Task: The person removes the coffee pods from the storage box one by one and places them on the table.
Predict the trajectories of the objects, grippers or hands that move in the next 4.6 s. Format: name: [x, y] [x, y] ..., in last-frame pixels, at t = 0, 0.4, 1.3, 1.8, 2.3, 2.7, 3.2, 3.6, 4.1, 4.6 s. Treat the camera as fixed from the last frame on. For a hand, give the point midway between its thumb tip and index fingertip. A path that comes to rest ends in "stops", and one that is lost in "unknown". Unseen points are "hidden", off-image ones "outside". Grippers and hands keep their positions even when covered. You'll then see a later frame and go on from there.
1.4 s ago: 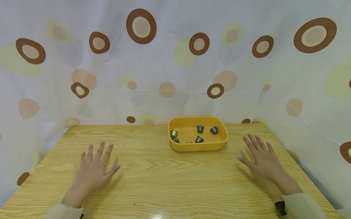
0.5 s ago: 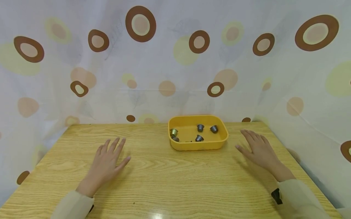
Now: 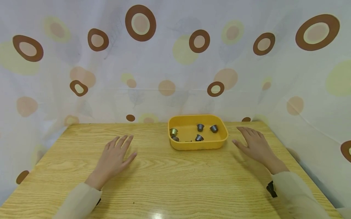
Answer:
left hand: [140, 144] [147, 140] [164, 135] [171, 132] [174, 129] [175, 128] [175, 129] [176, 129] [174, 129] [172, 131]
right hand: [237, 133] [233, 131] [229, 127] [227, 126] [224, 125] [223, 124] [224, 125] [225, 125] [224, 126] [222, 128]

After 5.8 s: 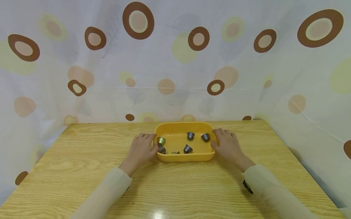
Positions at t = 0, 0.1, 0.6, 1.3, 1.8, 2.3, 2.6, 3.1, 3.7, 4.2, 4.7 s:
yellow plastic storage box: [185, 142] [184, 142] [180, 146] [176, 151] [175, 154] stops
dark gray coffee pod: [188, 149] [187, 150] [184, 154] [179, 159] [178, 162] stops
dark gray coffee pod: [206, 137] [205, 138] [202, 141] [199, 146] [198, 148] stops
left hand: [161, 138] [161, 139] [157, 142] [151, 148] [149, 150] [148, 152] [148, 152] [148, 149] [150, 144] stops
right hand: [215, 135] [214, 136] [211, 139] [208, 143] [207, 146] [207, 149] [207, 149] [205, 145] [196, 144] [190, 149] [185, 155]

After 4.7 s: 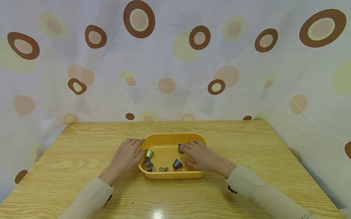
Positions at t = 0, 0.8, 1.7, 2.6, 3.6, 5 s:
dark gray coffee pod: [177, 164] [177, 164] [177, 163] [180, 160] [192, 148] [217, 140]
right hand: [185, 154] [182, 161] [180, 162] [183, 159] [193, 148] [216, 139]

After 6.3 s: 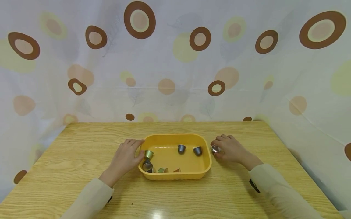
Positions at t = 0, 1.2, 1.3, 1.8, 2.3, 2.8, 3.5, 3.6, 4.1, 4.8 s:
right hand: [216, 148] [213, 141] [212, 140] [206, 139] [202, 142] [200, 145] [198, 147] [198, 147] [198, 148] [198, 150]

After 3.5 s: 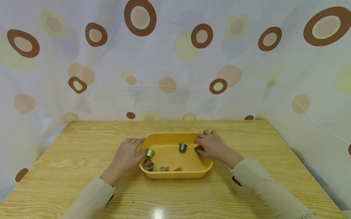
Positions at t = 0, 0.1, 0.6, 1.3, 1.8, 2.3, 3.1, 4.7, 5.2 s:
dark gray coffee pod: [199, 149] [199, 149] [198, 149] [199, 150] [199, 151] [198, 151] [198, 151] [199, 144] [200, 141]

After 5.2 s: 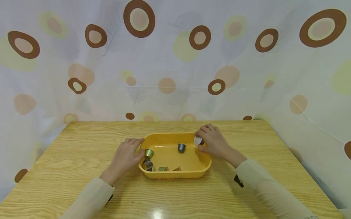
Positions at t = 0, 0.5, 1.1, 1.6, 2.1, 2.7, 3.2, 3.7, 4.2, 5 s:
dark gray coffee pod: [199, 141] [205, 135] [215, 136] [223, 138] [226, 142] [226, 146] [227, 146] [226, 146] [226, 147] hidden
right hand: [200, 140] [206, 135] [215, 135] [223, 138] [226, 142] [226, 146] [226, 147] [227, 145] [225, 142] [212, 138]

